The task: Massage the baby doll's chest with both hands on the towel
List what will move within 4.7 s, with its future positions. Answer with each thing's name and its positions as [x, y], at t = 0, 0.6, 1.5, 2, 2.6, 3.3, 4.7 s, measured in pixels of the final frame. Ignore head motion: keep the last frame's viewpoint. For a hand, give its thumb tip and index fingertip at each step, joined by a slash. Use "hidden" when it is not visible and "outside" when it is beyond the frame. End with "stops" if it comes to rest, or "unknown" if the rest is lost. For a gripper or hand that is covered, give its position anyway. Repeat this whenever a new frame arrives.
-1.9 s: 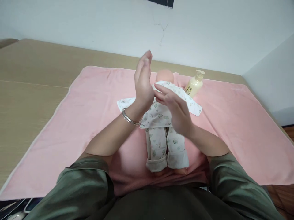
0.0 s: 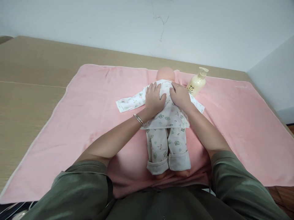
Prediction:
left hand: [164, 94]/[162, 85] [165, 95]/[165, 87] [161, 89]/[163, 87] [163, 93]/[163, 86] [164, 93]/[162, 87] [166, 94]/[165, 88] [158, 92]/[159, 86]
right hand: [171, 88]/[169, 87] [169, 91]/[170, 89] [166, 94]/[169, 85] [169, 89]/[172, 83] [169, 93]/[170, 94] [169, 89]/[172, 87] [165, 93]/[162, 83]

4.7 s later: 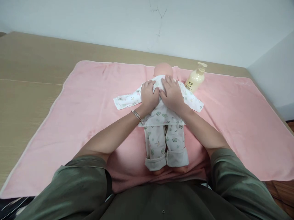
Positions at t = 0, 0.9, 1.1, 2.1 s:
pale yellow lotion pump bottle: [196, 78] [196, 81] [191, 82] [192, 85]
left hand: [156, 89]/[157, 83] [170, 56]/[178, 64] [181, 48]/[193, 57] [169, 60]/[182, 66]
right hand: [163, 90]/[160, 79] [201, 66]/[199, 51] [197, 69]/[196, 56] [192, 68]/[191, 60]

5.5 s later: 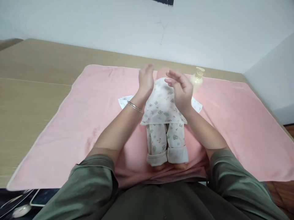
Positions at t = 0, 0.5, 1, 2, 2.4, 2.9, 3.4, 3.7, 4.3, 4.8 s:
left hand: [151, 65]/[156, 65] [158, 89]/[163, 84] [159, 90]/[162, 84] [165, 93]/[163, 87] [164, 92]/[162, 84] [161, 88]/[161, 83] [166, 92]/[166, 90] [162, 86]/[163, 85] [164, 85]/[164, 88] [163, 85]/[164, 88]
right hand: [174, 81]/[165, 72] [165, 90]/[166, 82] [167, 88]/[169, 82] [169, 88]/[169, 85] [169, 88]/[168, 89] [168, 90]/[168, 92] [169, 88]/[169, 85] [167, 93]/[168, 87] [167, 89]/[166, 87] [166, 90]/[165, 85]

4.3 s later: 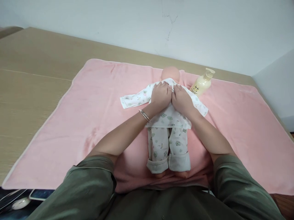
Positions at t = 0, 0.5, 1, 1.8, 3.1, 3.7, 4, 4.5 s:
left hand: [170, 86]/[169, 89] [169, 86]/[169, 89] [169, 90]/[169, 85] [167, 91]/[168, 91] [162, 90]/[165, 84] [162, 90]/[166, 84] [164, 79]/[168, 77] [189, 58]/[199, 65]
right hand: [173, 91]/[171, 88] [172, 92]/[171, 86] [173, 88]/[173, 82] [174, 92]/[172, 87] [171, 91]/[169, 81] [168, 90]/[167, 81] [178, 84]/[176, 74] [207, 69]/[204, 64]

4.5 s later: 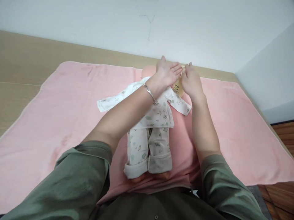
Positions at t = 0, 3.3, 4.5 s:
left hand: [167, 56]/[178, 63] [144, 91]/[159, 85] [144, 91]/[149, 85]
right hand: [183, 67]/[182, 62] [153, 77]/[155, 58] [148, 94]/[147, 85]

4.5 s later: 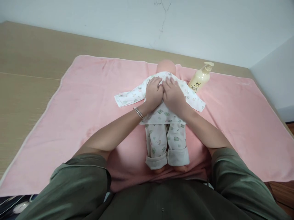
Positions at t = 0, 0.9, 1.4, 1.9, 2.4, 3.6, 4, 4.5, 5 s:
left hand: [160, 85]/[164, 80] [162, 85]/[162, 78] [163, 86]/[164, 79] [165, 89]/[165, 83] [163, 86]/[163, 79] [166, 89]/[165, 83] [163, 85]/[164, 83] stops
right hand: [165, 89]/[163, 80] [166, 91]/[166, 82] [168, 89]/[169, 82] [169, 85]/[170, 78] [168, 86]/[170, 77] [168, 84]/[169, 78] [167, 87]/[167, 81] [167, 88]/[165, 84] [167, 85]/[168, 78]

